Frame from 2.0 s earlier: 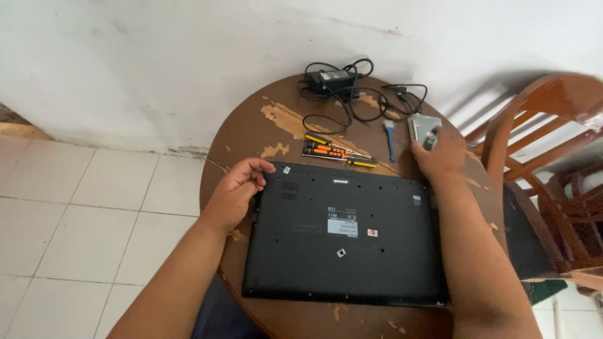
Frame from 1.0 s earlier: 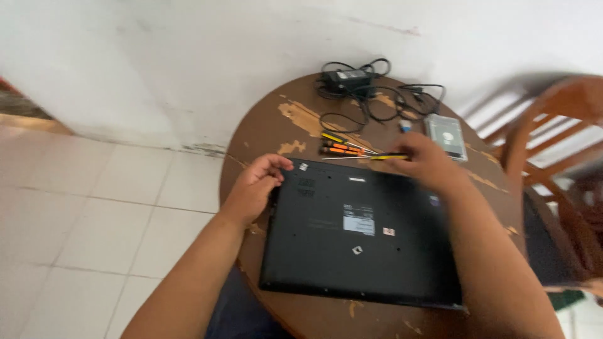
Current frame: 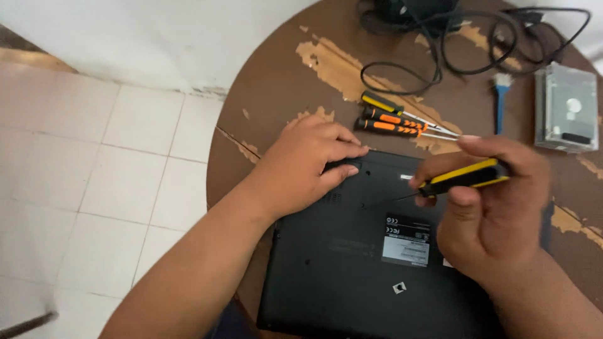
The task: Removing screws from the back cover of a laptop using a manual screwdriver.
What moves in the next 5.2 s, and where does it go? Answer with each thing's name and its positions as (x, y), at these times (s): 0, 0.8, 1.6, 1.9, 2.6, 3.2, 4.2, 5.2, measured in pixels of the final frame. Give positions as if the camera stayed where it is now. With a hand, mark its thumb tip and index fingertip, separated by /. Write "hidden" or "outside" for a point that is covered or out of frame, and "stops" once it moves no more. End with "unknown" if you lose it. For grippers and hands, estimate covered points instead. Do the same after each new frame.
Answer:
black and yellow screwdriver: (443, 183) (398, 190) (410, 187) (407, 192) (407, 199) (409, 197) (419, 189) (408, 194)
left hand: (354, 168)/(368, 152) (355, 168)/(367, 153) (376, 202)/(392, 205) (380, 208)/(376, 207) (380, 209)/(378, 207) (382, 206)/(387, 204) (382, 203)/(391, 195) (383, 208)/(381, 204)
right hand: (456, 190)/(469, 152) (438, 191)/(446, 146) (424, 188)/(449, 154) (419, 200)/(457, 159) (410, 199)/(456, 165) (430, 208)/(473, 170) (414, 190)/(472, 158) (411, 204)/(466, 166)

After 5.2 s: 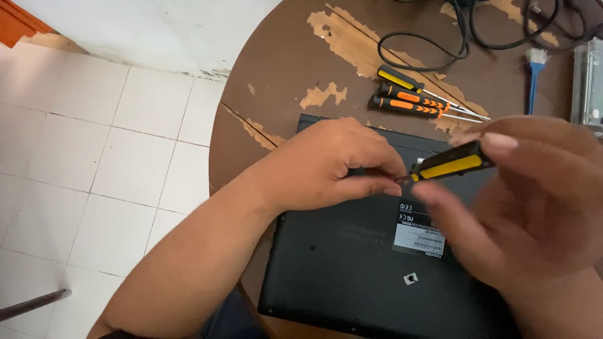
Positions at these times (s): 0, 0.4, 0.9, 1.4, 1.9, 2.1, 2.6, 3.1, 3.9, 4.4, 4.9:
black and yellow screwdriver: (433, 169) (441, 163) (431, 171) (442, 169) (437, 168) (437, 162) (390, 107) (322, 80) (348, 92) (357, 108) outside
small laptop screw: hidden hidden hidden hidden hidden hidden hidden (428, 151) outside hidden hidden
left hand: (399, 189)/(397, 186) (391, 190)/(407, 184) (401, 198)/(384, 189) (392, 191)/(393, 190) (393, 192)/(393, 188) (394, 188)/(392, 188) (395, 169)/(392, 169) (386, 149)/(391, 145) (388, 156)/(366, 165) (391, 167)/(389, 160) outside/(583, 227)
right hand: (432, 186)/(504, 139) (444, 182)/(517, 129) (412, 186)/(497, 141) (430, 187)/(534, 152) (440, 188)/(500, 132) (514, 183)/(574, 104) (399, 191)/(391, 147) (445, 151)/(452, 142) outside outside outside

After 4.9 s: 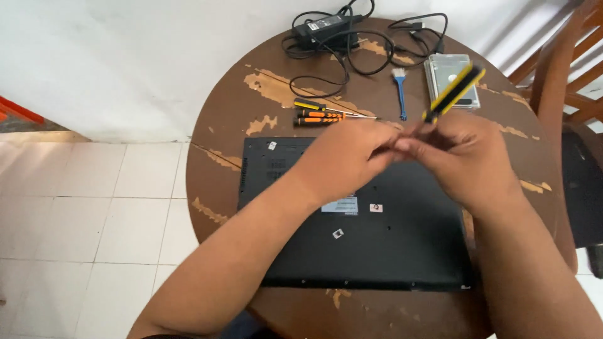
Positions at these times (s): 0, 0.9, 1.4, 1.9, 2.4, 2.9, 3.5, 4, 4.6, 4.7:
black and yellow screwdriver: (441, 105) (404, 144) (402, 160) (404, 162) (411, 156) (403, 151) stops
left hand: (400, 154)/(393, 156) (380, 151)/(390, 142) (397, 158)/(402, 145) (396, 170)/(408, 157) (390, 175)/(391, 177) (393, 179)/(373, 169) (386, 179)/(392, 177) (389, 178)/(386, 177) (388, 171)/(391, 170) (388, 174)/(392, 171)
right hand: (402, 146)/(438, 161) (386, 173)/(383, 166) (392, 182)/(396, 180) (394, 180)/(430, 147) (408, 169)/(437, 123) (396, 160)/(429, 122) (419, 158)/(439, 141) (395, 169)/(428, 136) (411, 163)/(433, 132) (398, 163)/(430, 132)

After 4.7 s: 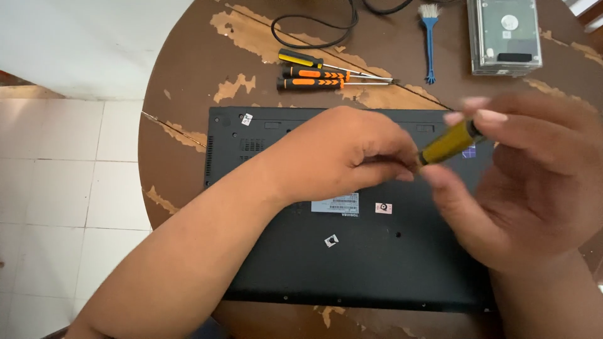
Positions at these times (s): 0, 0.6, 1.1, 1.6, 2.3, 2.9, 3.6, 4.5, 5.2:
black and yellow screwdriver: (437, 151) (436, 149) (444, 149) (450, 137) (285, 36) (310, 64) (338, 68) (453, 74) (418, 77)
small laptop screw: hidden hidden hidden hidden (399, 123) (558, 109) (553, 101) (538, 106) (538, 106)
left hand: (408, 176)/(413, 170) (415, 185)/(392, 171) (407, 177)/(403, 172) (408, 171)/(412, 163) (372, 100)/(374, 94) (387, 124)/(388, 123) (389, 136)/(387, 138) (417, 114)/(433, 99) (375, 88)/(396, 52)
right hand: (427, 162)/(492, 120) (421, 177)/(505, 125) (431, 158)/(506, 101) (516, 179)/(593, 77) (401, 136)/(402, 122) (565, 110)/(554, 113) (586, 101)/(549, 99) (405, 131)/(431, 140) (375, 130)/(388, 140)

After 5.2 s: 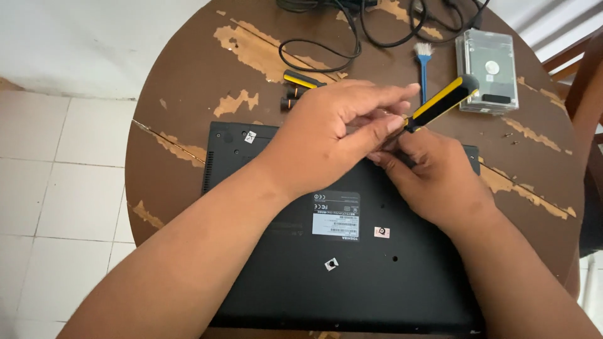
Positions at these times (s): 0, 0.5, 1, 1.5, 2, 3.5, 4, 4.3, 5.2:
black and yellow screwdriver: (426, 113) (416, 121) (422, 113) (427, 117) (401, 114) (405, 120) (406, 124) (411, 132) (411, 122)
left hand: (394, 123)/(415, 92) (401, 128)/(435, 104) (416, 126)/(433, 110) (424, 132)/(431, 116) (448, 134)/(421, 123) (429, 142)/(420, 123) (429, 152)/(407, 130) (416, 155)/(432, 136) (425, 150)/(429, 125)
right hand: (377, 156)/(389, 166) (375, 158)/(388, 163) (384, 156)/(394, 156) (388, 146)/(390, 155) (386, 157)/(384, 156) (384, 155)/(383, 143) (381, 156)/(386, 148) (384, 159)/(387, 157) (386, 157)/(382, 144)

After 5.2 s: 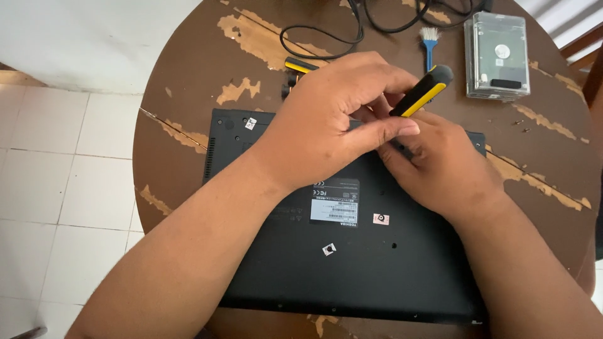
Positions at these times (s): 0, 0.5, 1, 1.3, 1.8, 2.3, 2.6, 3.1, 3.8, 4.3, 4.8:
black and yellow screwdriver: (408, 104) (406, 101) (407, 106) (411, 107) (413, 106) (420, 96) (416, 100) (414, 104) (406, 103) (410, 92) (341, 40)
left hand: (417, 128)/(422, 103) (415, 121)/(410, 105) (410, 131)/(397, 108) (395, 126)/(395, 124) (395, 131)/(388, 126) (405, 123)/(392, 124) (401, 126)/(384, 128) (413, 120)/(437, 90) (429, 120)/(412, 106) (428, 107)/(411, 91) (351, 45)/(326, 30)
right hand: (386, 143)/(382, 129) (379, 148)/(378, 130) (382, 147)/(386, 131) (381, 144)/(394, 147) (380, 145)/(411, 159) (388, 140)/(398, 139) (382, 140)/(398, 148) (380, 142)/(388, 145) (379, 144)/(378, 130) (391, 148)/(420, 156) (408, 138)/(388, 112)

